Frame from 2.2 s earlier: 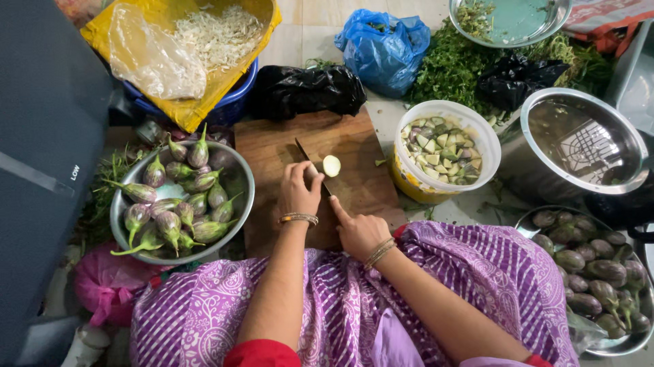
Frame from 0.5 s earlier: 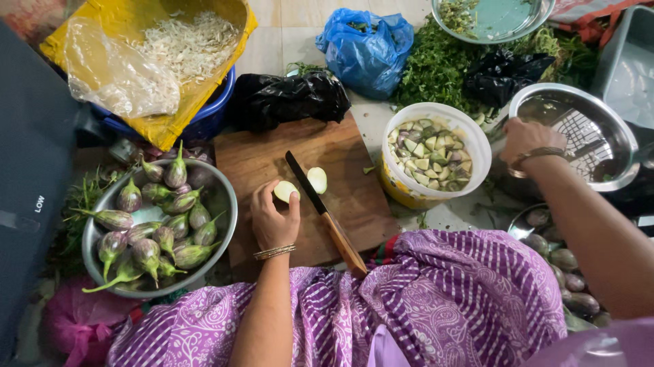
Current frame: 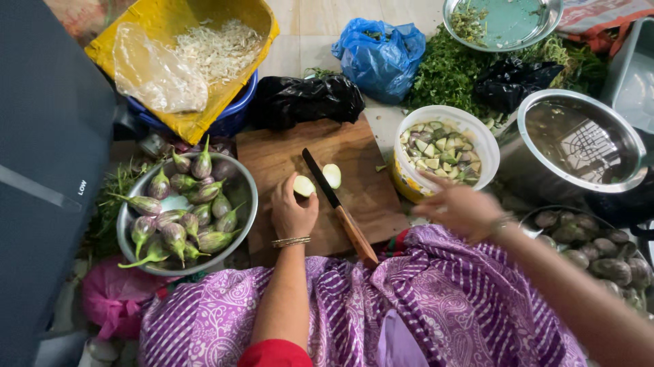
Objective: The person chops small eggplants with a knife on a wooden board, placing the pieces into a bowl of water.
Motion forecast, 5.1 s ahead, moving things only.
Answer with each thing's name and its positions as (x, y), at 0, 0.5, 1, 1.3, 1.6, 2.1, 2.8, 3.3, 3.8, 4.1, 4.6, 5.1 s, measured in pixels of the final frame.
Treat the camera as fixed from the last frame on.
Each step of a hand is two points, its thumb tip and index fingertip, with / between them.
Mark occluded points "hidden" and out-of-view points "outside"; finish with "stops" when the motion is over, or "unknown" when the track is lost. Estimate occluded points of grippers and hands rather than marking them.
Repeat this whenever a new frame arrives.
knife with black blade and wooden handle: (338, 207) (335, 207) (335, 209) (335, 209) (333, 202) (324, 209) (318, 209) (308, 195) (309, 201) (313, 207) (313, 200) (311, 206)
left hand: (313, 192)/(295, 173) (309, 192)/(293, 174) (311, 193)/(294, 176) (310, 195)/(294, 176) (309, 196)/(290, 174) (308, 197)/(288, 172) (303, 196)/(290, 171) (303, 197)/(292, 170) (306, 201)/(290, 172) (306, 199)/(294, 177) (303, 201)/(293, 182) (293, 201)/(291, 190)
right hand: (424, 214)/(428, 211) (353, 232)/(359, 247) (366, 182)/(372, 165) (352, 208)/(359, 198) (346, 234)/(352, 214) (344, 242)/(341, 210) (334, 245)/(329, 211) (325, 228)/(317, 198) (324, 243)/(320, 206) (331, 251)/(327, 213) (331, 240)/(325, 204) (327, 245)/(322, 208)

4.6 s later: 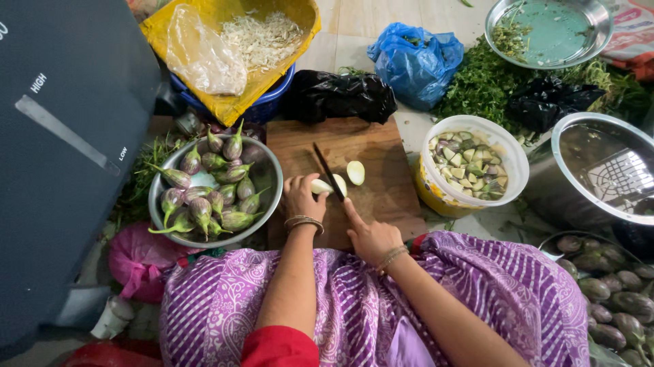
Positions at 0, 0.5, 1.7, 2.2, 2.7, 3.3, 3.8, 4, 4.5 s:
knife with black blade and wooden handle: (338, 193) (336, 198) (331, 205) (338, 197) (354, 195) (345, 188) (390, 183) (375, 185) (365, 191)
small eggplant half: (328, 187) (329, 188) (323, 185) (330, 183) (343, 187) (329, 184) (306, 186) stops
left hand: (327, 194)/(320, 174) (318, 192)/(317, 181) (315, 187)/(310, 180) (322, 189)/(316, 169) (343, 195)/(337, 184) (330, 188)/(328, 182) (381, 187)/(351, 159) (362, 188)/(346, 164) (354, 198)/(348, 168)
right hand: (351, 234)/(349, 198) (348, 237)/(346, 201) (345, 249)/(341, 211) (351, 236)/(348, 200) (367, 236)/(366, 202) (358, 228)/(354, 193) (390, 225)/(400, 190) (378, 228)/(385, 193) (372, 233)/(375, 198)

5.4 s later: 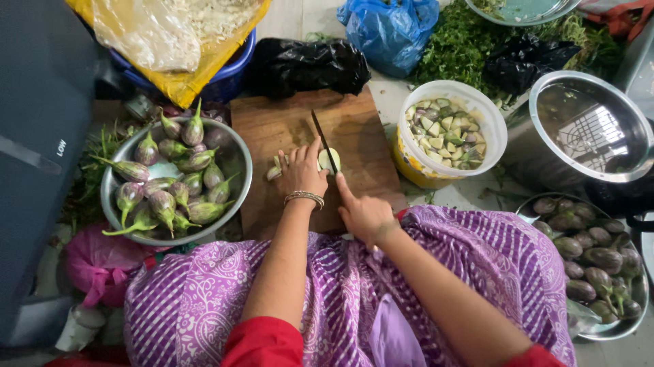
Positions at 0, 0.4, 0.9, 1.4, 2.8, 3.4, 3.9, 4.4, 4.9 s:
knife with black blade and wooden handle: (333, 166) (334, 174) (335, 174) (328, 171) (347, 167) (347, 176) (400, 161) (387, 155) (380, 163)
small eggplant half: (274, 169) (274, 169) (274, 169) (274, 169) (274, 169) (273, 168) (337, 162) (329, 162) (287, 156)
small eggplant half: (328, 160) (326, 161) (326, 161) (328, 164) (342, 157) (321, 160) (345, 162) (340, 159) (294, 154)
left hand: (325, 170)/(319, 139) (323, 172)/(323, 153) (321, 171)/(318, 158) (320, 171)/(316, 165) (336, 167)/(335, 158) (322, 164)/(308, 149) (361, 176)/(332, 141) (345, 164)/(337, 152) (279, 127)/(279, 133)
right hand: (341, 210)/(341, 172) (344, 215)/(343, 178) (344, 216)/(347, 179) (336, 214)/(336, 177) (352, 211)/(355, 175) (358, 217)/(360, 180) (407, 198)/(410, 164) (387, 190)/(396, 158) (383, 196)/(391, 165)

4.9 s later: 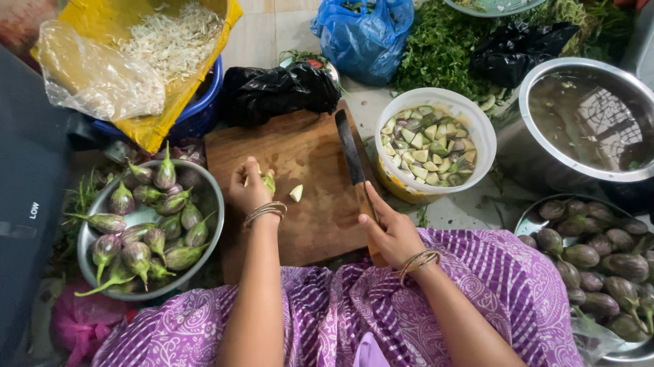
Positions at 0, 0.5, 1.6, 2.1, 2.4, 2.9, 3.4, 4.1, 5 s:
knife with black blade and wooden handle: (359, 183) (349, 167) (357, 189) (425, 152) (420, 179) (418, 181) (429, 177) (435, 181) (338, 188)
small eggplant half: (266, 183) (427, 135) hidden hidden hidden hidden hidden hidden hidden
small eggplant half: (269, 183) (429, 137) hidden hidden hidden hidden hidden hidden hidden
small green-purple eggplant: hidden hidden hidden hidden hidden (174, 190) (151, 191) (184, 169) (285, 193)
left hand: (253, 156)/(255, 161) (440, 127)/(429, 102) (419, 140)/(405, 119) (265, 202)/(270, 188) (263, 213)/(277, 187) (224, 145)/(199, 134) (184, 200)/(169, 182) (199, 170)/(180, 151) (291, 196)/(285, 179)
right hand: (364, 220)/(372, 184) (358, 223)/(356, 199) (350, 214)/(360, 184) (415, 187)/(430, 159) (421, 191)/(420, 174) (420, 192)/(416, 175) (432, 189)/(426, 175) (445, 184)/(428, 176) (348, 235)/(361, 191)

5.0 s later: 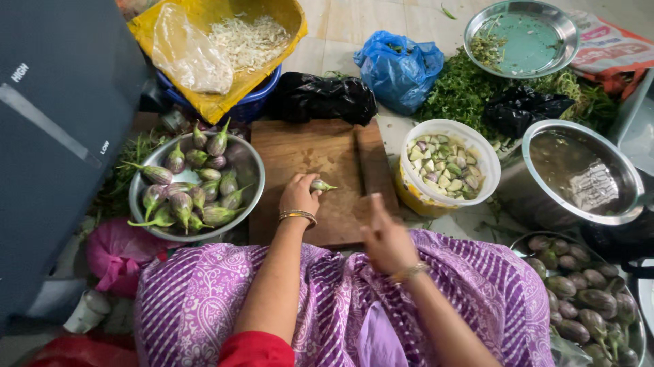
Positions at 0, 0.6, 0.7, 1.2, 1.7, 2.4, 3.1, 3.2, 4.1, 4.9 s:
knife with black blade and wooden handle: (364, 189) (327, 189) (325, 185) (337, 198) (344, 189) (335, 190) (332, 181) (333, 184) (330, 180) (326, 182)
left hand: (318, 192)/(317, 177) (317, 190)/(317, 180) (318, 192)/(314, 182) (322, 194)/(316, 180) (314, 197)/(307, 183) (324, 187)/(319, 176) (326, 185)/(321, 178) (325, 187)/(321, 179) (313, 179)/(311, 181) (319, 187)/(321, 176)
right hand: (366, 229)/(381, 195) (328, 225)/(334, 192) (326, 221)/(332, 188) (345, 237)/(346, 202) (348, 222)/(351, 191) (345, 232)/(348, 198) (344, 224)/(343, 190) (344, 223)/(343, 190) (340, 218)/(339, 186) (334, 218)/(333, 187)

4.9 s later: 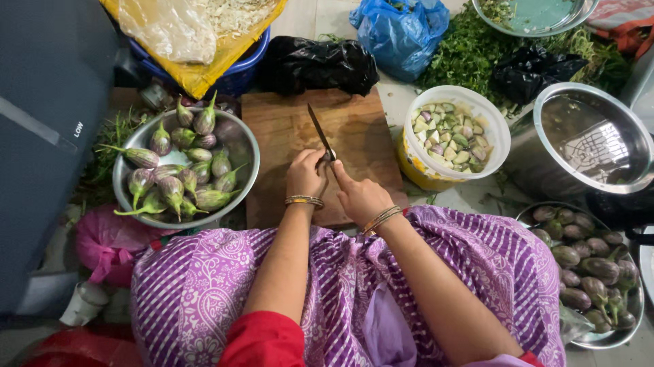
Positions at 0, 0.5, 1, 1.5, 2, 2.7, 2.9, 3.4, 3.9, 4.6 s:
knife with black blade and wooden handle: (330, 155) (331, 165) (315, 153) (333, 169) (326, 171) (319, 157) (323, 169) (338, 174) (329, 180) (316, 159)
small green-purple eggplant: (327, 157) (330, 155) (315, 149) (308, 153) (314, 157) (316, 153) (315, 151) (317, 159) stops
left hand: (322, 161)/(324, 149) (329, 158)/(326, 149) (316, 151)/(311, 141) (296, 151)/(299, 141) (312, 157)/(308, 148) (313, 158)/(308, 143) (311, 156)/(308, 141) (317, 169)/(309, 160) (312, 174)/(306, 144) (312, 166)/(309, 155)
right hand: (339, 195)/(337, 161) (339, 204)/(340, 170) (327, 192)/(326, 163) (344, 212)/(345, 176) (338, 217)/(340, 180) (327, 195)/(327, 159) (335, 217)/(334, 179) (346, 218)/(351, 182) (337, 220)/(341, 183) (322, 203)/(323, 166)

